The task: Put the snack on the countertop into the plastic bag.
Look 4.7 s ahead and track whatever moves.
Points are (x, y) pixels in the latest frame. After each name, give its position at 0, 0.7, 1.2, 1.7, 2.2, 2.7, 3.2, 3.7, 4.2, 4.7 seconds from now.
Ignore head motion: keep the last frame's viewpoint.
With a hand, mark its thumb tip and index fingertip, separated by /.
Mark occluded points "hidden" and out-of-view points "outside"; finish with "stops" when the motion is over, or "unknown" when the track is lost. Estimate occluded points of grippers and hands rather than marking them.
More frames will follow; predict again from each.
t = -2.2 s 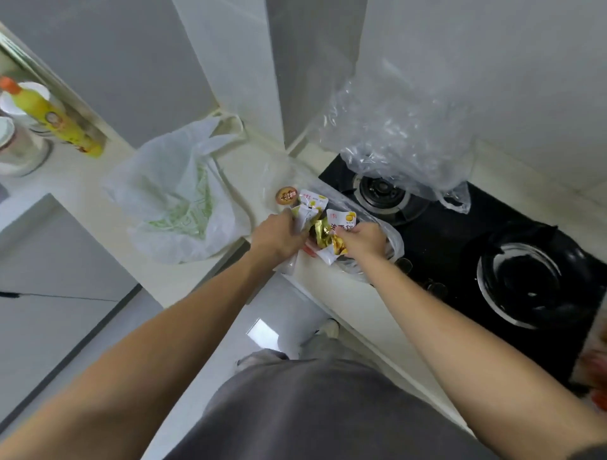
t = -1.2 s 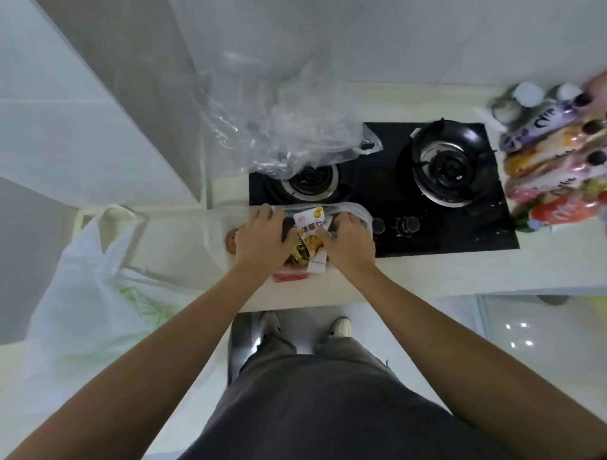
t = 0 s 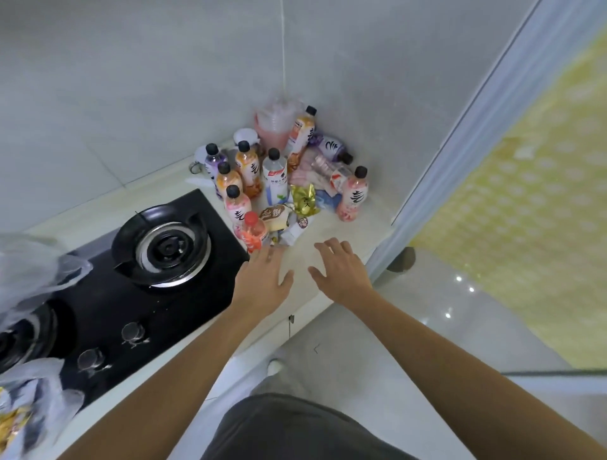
gold foil snack packet: (303, 199) (300, 200) (307, 227) (315, 233) (312, 244) (245, 310) outside outside outside outside
white stick packet with brown logo: (296, 230) (296, 230) (303, 250) (311, 261) (286, 273) (230, 355) outside outside outside outside
left hand: (290, 271)/(280, 251) (314, 240)/(304, 219) (314, 261)/(301, 244) (309, 263)/(299, 253) (297, 273)/(292, 278) (232, 344)/(225, 351) outside outside outside outside
right hand: (312, 268)/(319, 246) (314, 213)/(302, 195) (322, 235)/(312, 218) (317, 244)/(317, 219) (313, 249)/(313, 233) (252, 323)/(247, 304) outside outside outside outside

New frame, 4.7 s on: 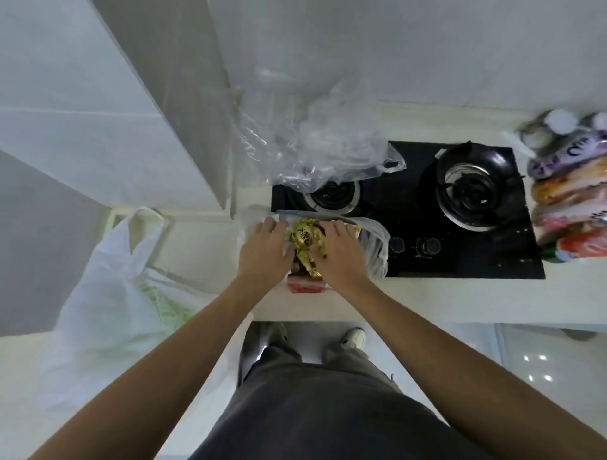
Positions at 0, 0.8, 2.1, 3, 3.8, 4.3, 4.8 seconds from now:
beige coconut snack pouch: outside outside (604, 232) outside (505, 368) (358, 338) (295, 249)
small blue and orange snack packet: outside outside (605, 255) outside (521, 333) (386, 305) (328, 239)
left hand: (291, 245)/(285, 229) (568, 292)/(564, 265) outside/(606, 222) outside (540, 396)/(506, 382) (389, 364)/(356, 354) (315, 259)/(285, 249)
right hand: (315, 248)/(322, 228) (588, 308)/(602, 287) outside outside (537, 353)/(533, 332) (392, 324)/(389, 302) (331, 250)/(329, 231)

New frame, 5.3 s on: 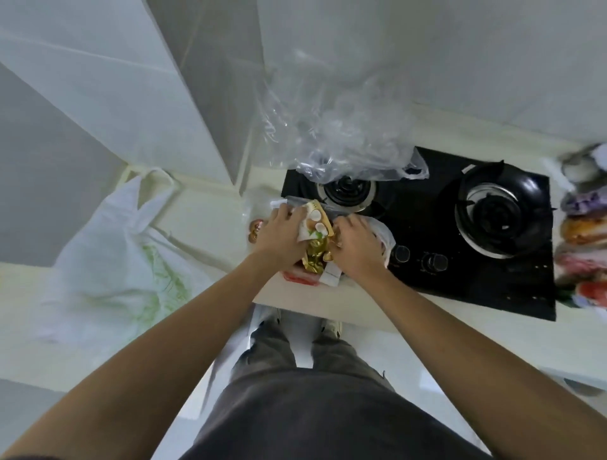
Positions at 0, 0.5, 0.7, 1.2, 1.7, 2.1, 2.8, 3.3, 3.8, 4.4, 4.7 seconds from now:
white and yellow snack packet: (606, 283) (606, 283) (606, 283) (606, 283) (606, 283) (606, 283) outside outside (606, 334) outside outside
long white stick packet: outside outside outside outside outside outside (606, 316) outside outside outside outside
left hand: (307, 242)/(302, 213) (348, 245)/(347, 220) (414, 268)/(416, 238) outside outside outside outside outside (604, 341)/(605, 320) outside outside
right hand: (331, 243)/(335, 230) (373, 251)/(380, 235) (431, 275)/(447, 259) outside outside outside outside outside outside outside outside

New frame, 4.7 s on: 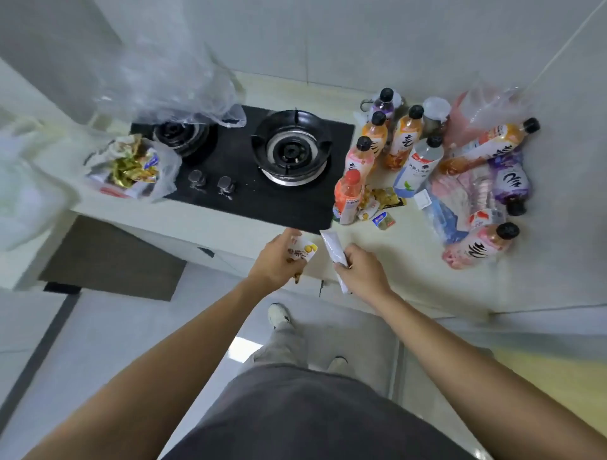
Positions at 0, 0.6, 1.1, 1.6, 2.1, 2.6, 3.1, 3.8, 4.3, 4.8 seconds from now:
translucent plastic bag with red print: (133, 168) (133, 168) (133, 168) (133, 168) (133, 168) (133, 168) (128, 168) (105, 160) (39, 120) (37, 128)
white and yellow snack packet: (302, 251) (102, 256) (45, 194) (77, 139) (91, 137) (75, 135) (61, 137) (61, 137) hidden hidden
long white stick packet: (337, 256) (100, 246) (20, 167) (52, 114) (19, 98) outside outside stops
left hand: (303, 262)/(300, 238) (110, 263)/(98, 243) (58, 203)/(48, 184) (87, 150)/(82, 134) (99, 148)/(102, 136) (85, 149)/(89, 140) (71, 147)/(66, 133) (56, 112)/(66, 119) outside/(1, 65) (0, 92)/outside
right hand: (339, 265)/(345, 266) (157, 246)/(164, 247) (106, 187)/(111, 187) (133, 164)/(139, 162) (131, 166)/(140, 163) (130, 164)/(143, 162) (142, 167)/(161, 164) (133, 135)/(138, 149) (91, 73)/(86, 76) (96, 110)/(91, 94)

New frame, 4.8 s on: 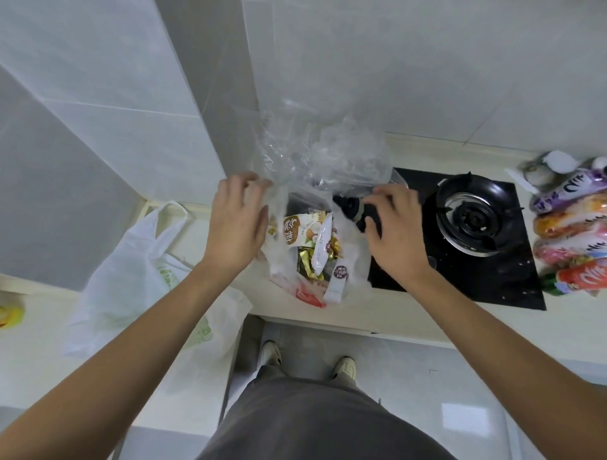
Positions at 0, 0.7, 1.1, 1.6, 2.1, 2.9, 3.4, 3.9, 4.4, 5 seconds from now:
translucent plastic bag with red print: (315, 248) (318, 254) (310, 253) (308, 248) (326, 257) stops
left hand: (260, 207)/(266, 184) (295, 251)/(297, 241) (261, 242)/(256, 244) (270, 265)/(267, 224) (314, 260)/(307, 230) outside outside outside outside/(605, 291) outside/(600, 297)
right hand: (373, 218)/(370, 200) (329, 280)/(335, 271) (361, 266)/(372, 250) (364, 269)/(368, 226) (369, 262)/(373, 236) outside outside outside outside outside

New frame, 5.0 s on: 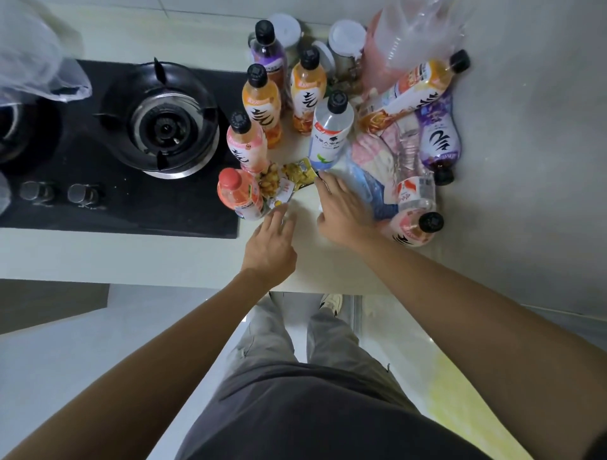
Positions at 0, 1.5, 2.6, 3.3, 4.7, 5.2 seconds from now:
white packet with golden snack picture: (275, 186) (288, 207) (291, 198) (200, 257) hidden outside
white and olive-yellow snack packet: (301, 173) (322, 203) (336, 192) (254, 241) outside outside
small blue and orange snack packet: (283, 214) hidden hidden hidden hidden outside
left hand: (286, 253)/(290, 220) (295, 259)/(302, 228) (283, 228)/(302, 202) (183, 310)/(205, 261) outside outside
right hand: (325, 218)/(321, 181) (332, 224)/(332, 201) (329, 208)/(352, 198) (249, 263)/(269, 239) outside outside

